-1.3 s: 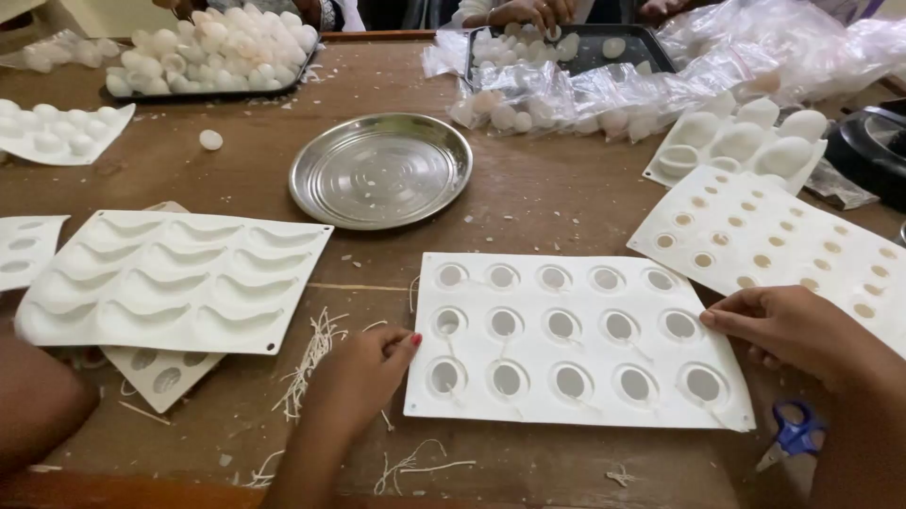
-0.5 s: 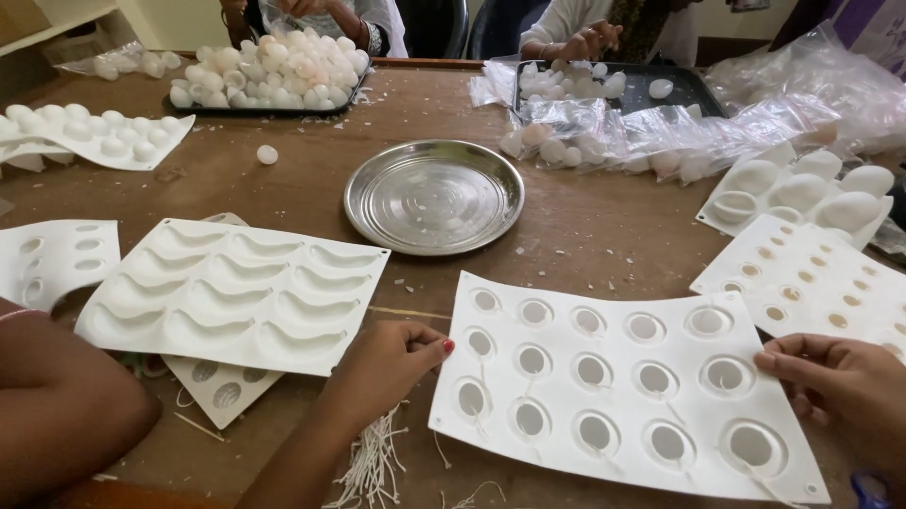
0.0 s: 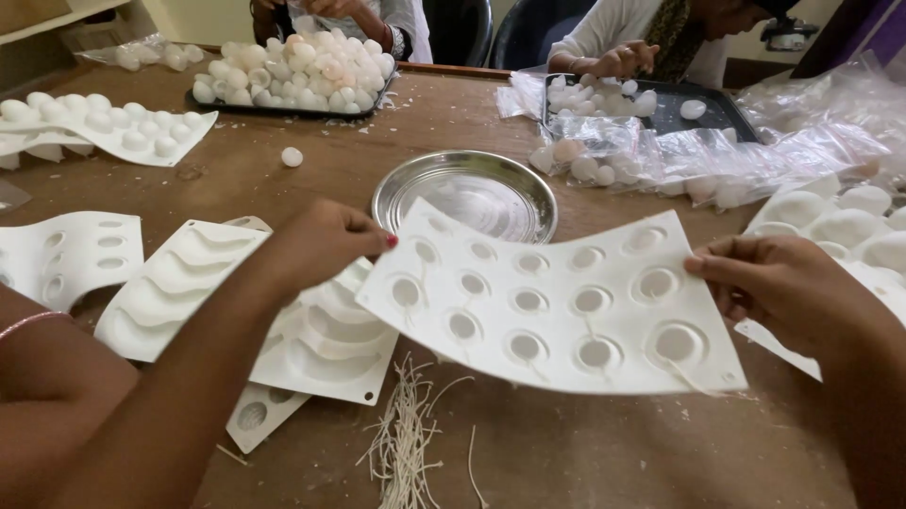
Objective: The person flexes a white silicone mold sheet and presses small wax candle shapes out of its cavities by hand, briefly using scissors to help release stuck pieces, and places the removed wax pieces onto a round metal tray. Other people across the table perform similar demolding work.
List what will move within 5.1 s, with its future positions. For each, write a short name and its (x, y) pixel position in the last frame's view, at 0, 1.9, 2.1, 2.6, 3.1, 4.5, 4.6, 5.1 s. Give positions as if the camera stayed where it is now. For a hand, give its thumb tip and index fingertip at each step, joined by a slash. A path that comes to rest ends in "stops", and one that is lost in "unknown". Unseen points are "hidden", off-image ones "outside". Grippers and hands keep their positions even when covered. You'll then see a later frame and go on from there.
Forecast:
white 15-cavity silicone mold with wicks: (545, 300) hidden (285, 182) stops
round steel tray: (464, 195) (464, 195) (464, 195) (520, 278) (592, 333) (525, 286) stops
white silicone mold with 35 small cavities: (871, 290) (871, 290) (871, 290) (871, 290) outside outside outside (797, 477)
right hand: (701, 259)/(691, 278) (394, 156)/(401, 168) (478, 240)/(473, 238) (579, 359)/(560, 348) outside outside outside unknown

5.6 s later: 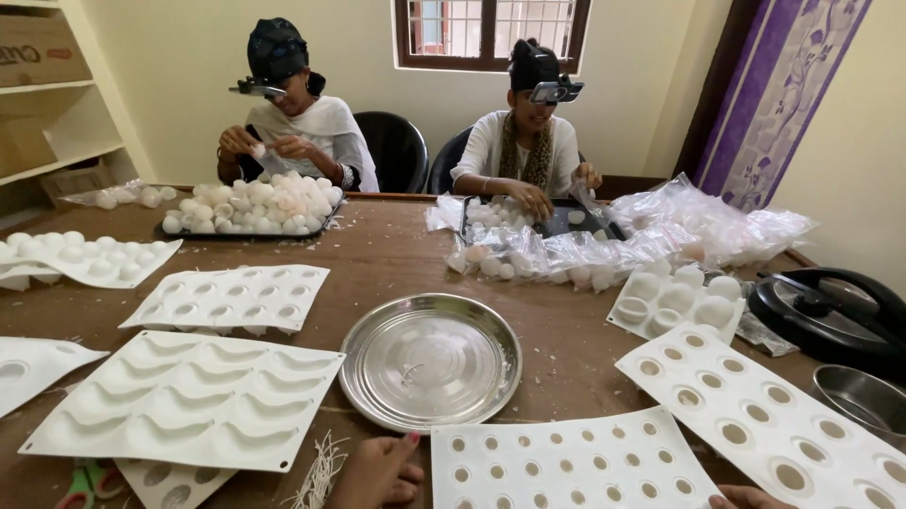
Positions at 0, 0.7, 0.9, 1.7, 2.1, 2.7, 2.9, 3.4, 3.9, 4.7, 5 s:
round steel tray: (430, 363) (430, 363) (430, 363) (430, 363) (430, 363) (430, 363) (431, 369) (440, 310) (453, 312) (444, 368) (444, 368)
white silicone mold with 35 small cavities: (566, 469) outside outside outside outside outside outside stops
white silicone mold with 15 round cavities: (757, 414) (788, 444) (786, 441) (857, 465) (785, 424) stops
left hand: (418, 438)/(416, 463) (361, 435)/(365, 456) (362, 433)/(357, 447) (379, 424)/(334, 412) (384, 423)/(338, 409) (403, 426)/(366, 389) (424, 447)/(430, 424) (413, 404)/(407, 395) (433, 383)/(443, 370) (404, 407)/(454, 410) (411, 415)/(461, 425)

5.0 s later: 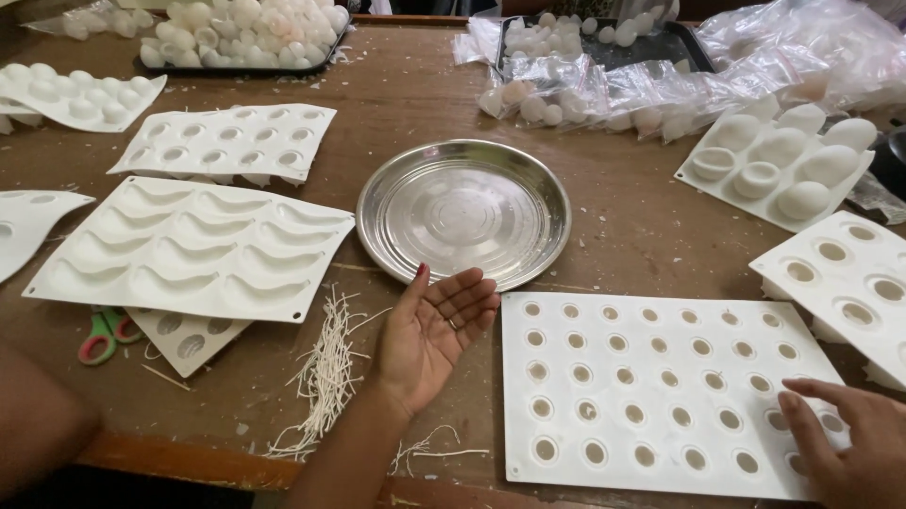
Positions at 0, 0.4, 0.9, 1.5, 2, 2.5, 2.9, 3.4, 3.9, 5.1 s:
white silicone mold with 35 small cavities: (670, 389) (670, 389) (670, 384) (667, 381) (652, 377) (650, 379) (645, 376) (639, 374) (639, 371) (633, 327)
small round white wax piece: hidden hidden hidden hidden (556, 423) (578, 423) (570, 412) (572, 407) (571, 396) (568, 354)
left hand: (420, 264)/(479, 276) (494, 334)/(492, 314) (520, 420)/(494, 432) (535, 416)/(518, 410) (529, 401)/(523, 405) (539, 405)/(539, 416) (544, 389)/(543, 406) (542, 389)/(543, 406) (537, 375)/(545, 390) (543, 323)/(558, 343)
right hand: (777, 411)/(786, 399) (779, 380)/(791, 378) (599, 465)/(606, 446) (562, 484)/(575, 462) (595, 484)/(551, 484) (602, 440)/(576, 473) (583, 418)/(577, 454) (593, 404)/(573, 432) (601, 399)/(573, 415) (598, 349)/(568, 377)

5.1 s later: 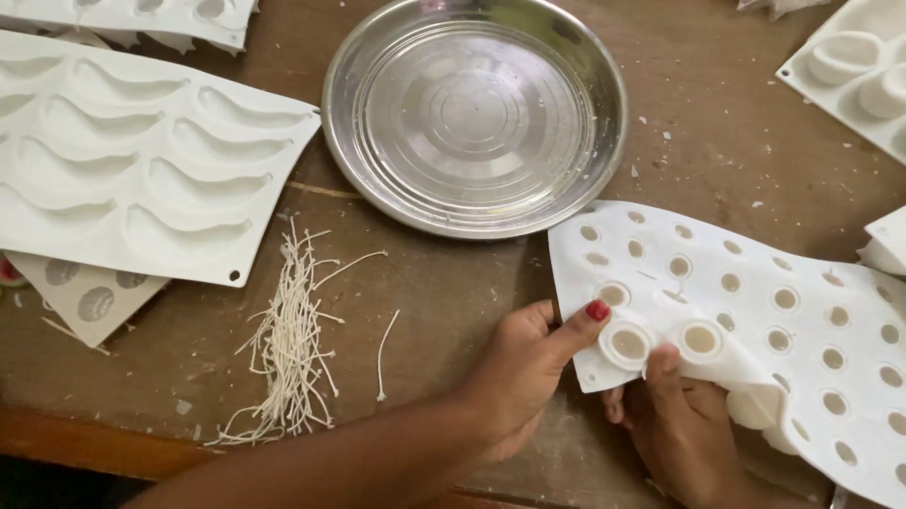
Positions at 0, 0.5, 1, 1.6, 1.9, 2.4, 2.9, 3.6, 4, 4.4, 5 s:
white silicone mold with 35 small cavities: (736, 325) (754, 324) (736, 304) (700, 304) (732, 312) (733, 303) (719, 304) (777, 319) (770, 311) (771, 311) (766, 304)
small round white wax piece: (626, 344) (634, 336) (613, 321) (620, 335) (609, 331) (607, 330) (613, 325) (623, 308) (618, 313) stops
left hand: (602, 305)/(615, 330) (610, 293)/(623, 315) (596, 278)/(607, 305) (602, 297)/(599, 315) (599, 295)/(594, 314) (591, 287)/(590, 308) (587, 286)/(589, 309) (598, 271)/(607, 293) (604, 272)/(602, 300) (612, 280)/(615, 307) (604, 272)/(618, 298)
right hand: (669, 341)/(613, 365) (675, 347)/(622, 362) (645, 326)/(596, 350) (643, 335)/(620, 341) (634, 329)/(613, 345) (627, 335)/(622, 319) (637, 332)/(616, 323) (645, 320)/(630, 306) (639, 316)/(638, 304) (635, 321)/(641, 310) (634, 326)/(626, 306)

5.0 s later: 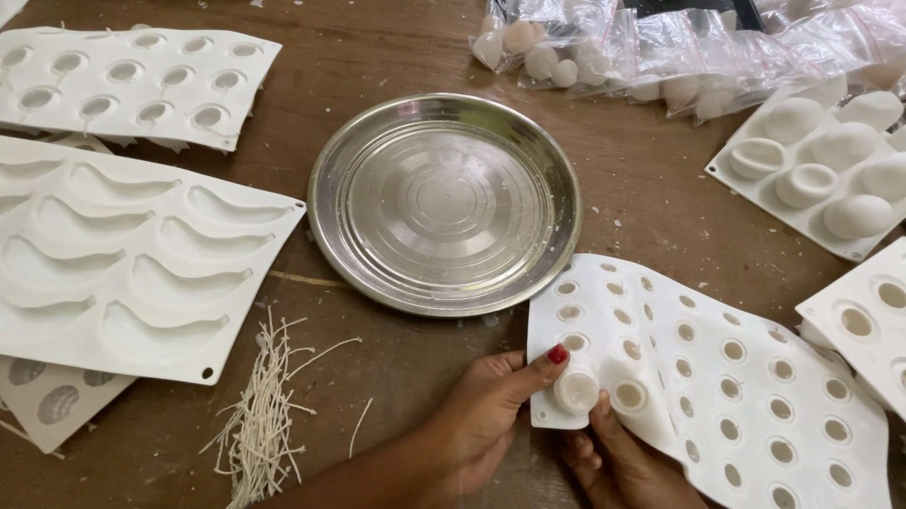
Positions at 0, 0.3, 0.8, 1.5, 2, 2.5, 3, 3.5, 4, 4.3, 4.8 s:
white silicone mold with 35 small cavities: (701, 375) (701, 374) (702, 397) (690, 371) (698, 378) (701, 387) (686, 384) (668, 405) (666, 418) (673, 421) (688, 417)
small round white wax piece: (576, 390) (578, 390) (573, 403) (570, 406) (574, 399) (583, 403) (604, 393) (683, 374) (596, 308) (506, 276) (509, 276)
left hand: (560, 354)/(575, 375) (562, 355)/(574, 382) (564, 358)/(572, 393) (559, 362)/(571, 399) (556, 360)/(564, 390) (567, 363)/(558, 396) (565, 361)/(556, 391) (566, 380)/(528, 407) (539, 411)/(504, 420) (537, 416)/(506, 425) (519, 324)/(501, 312)
right hand: (594, 398)/(586, 376) (596, 399)/(580, 384) (606, 461)/(587, 458) (592, 425)/(593, 377) (573, 412)/(580, 364) (599, 419)/(590, 365) (625, 412)/(598, 366) (704, 371)/(677, 344) (608, 298)/(591, 284) (508, 268)/(510, 245) (628, 201)/(610, 189)

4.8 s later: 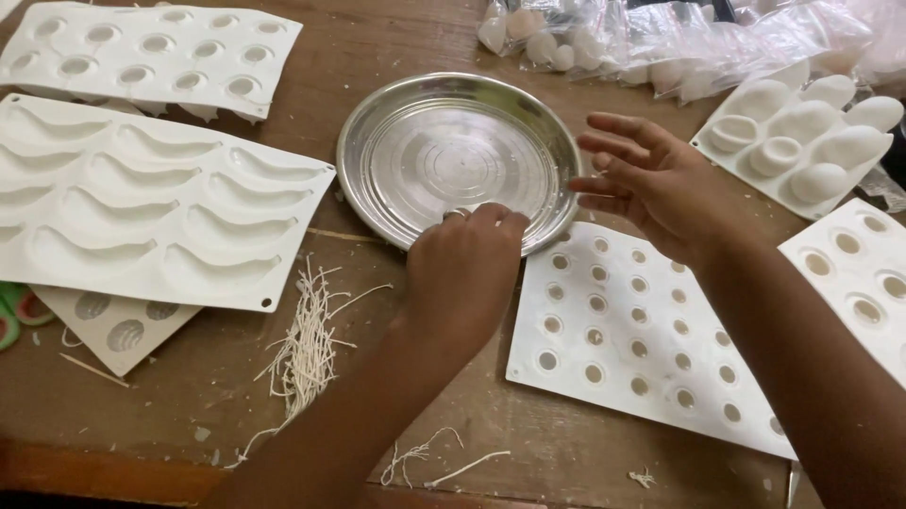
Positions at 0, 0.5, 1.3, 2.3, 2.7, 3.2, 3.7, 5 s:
left hand: (521, 250)/(505, 243) (843, 368)/(874, 330) (718, 222)/(706, 199) outside/(787, 432) outside (672, 470)/(666, 460) (606, 325)/(593, 312) (640, 216)/(656, 175)
right hand: (608, 146)/(592, 141) (685, 114)/(652, 107) (772, 76)/(737, 75) (786, 81)/(763, 90) (792, 91)/(776, 104) (819, 102)/(799, 116) (681, 80)/(663, 95) (675, 228)/(643, 229)

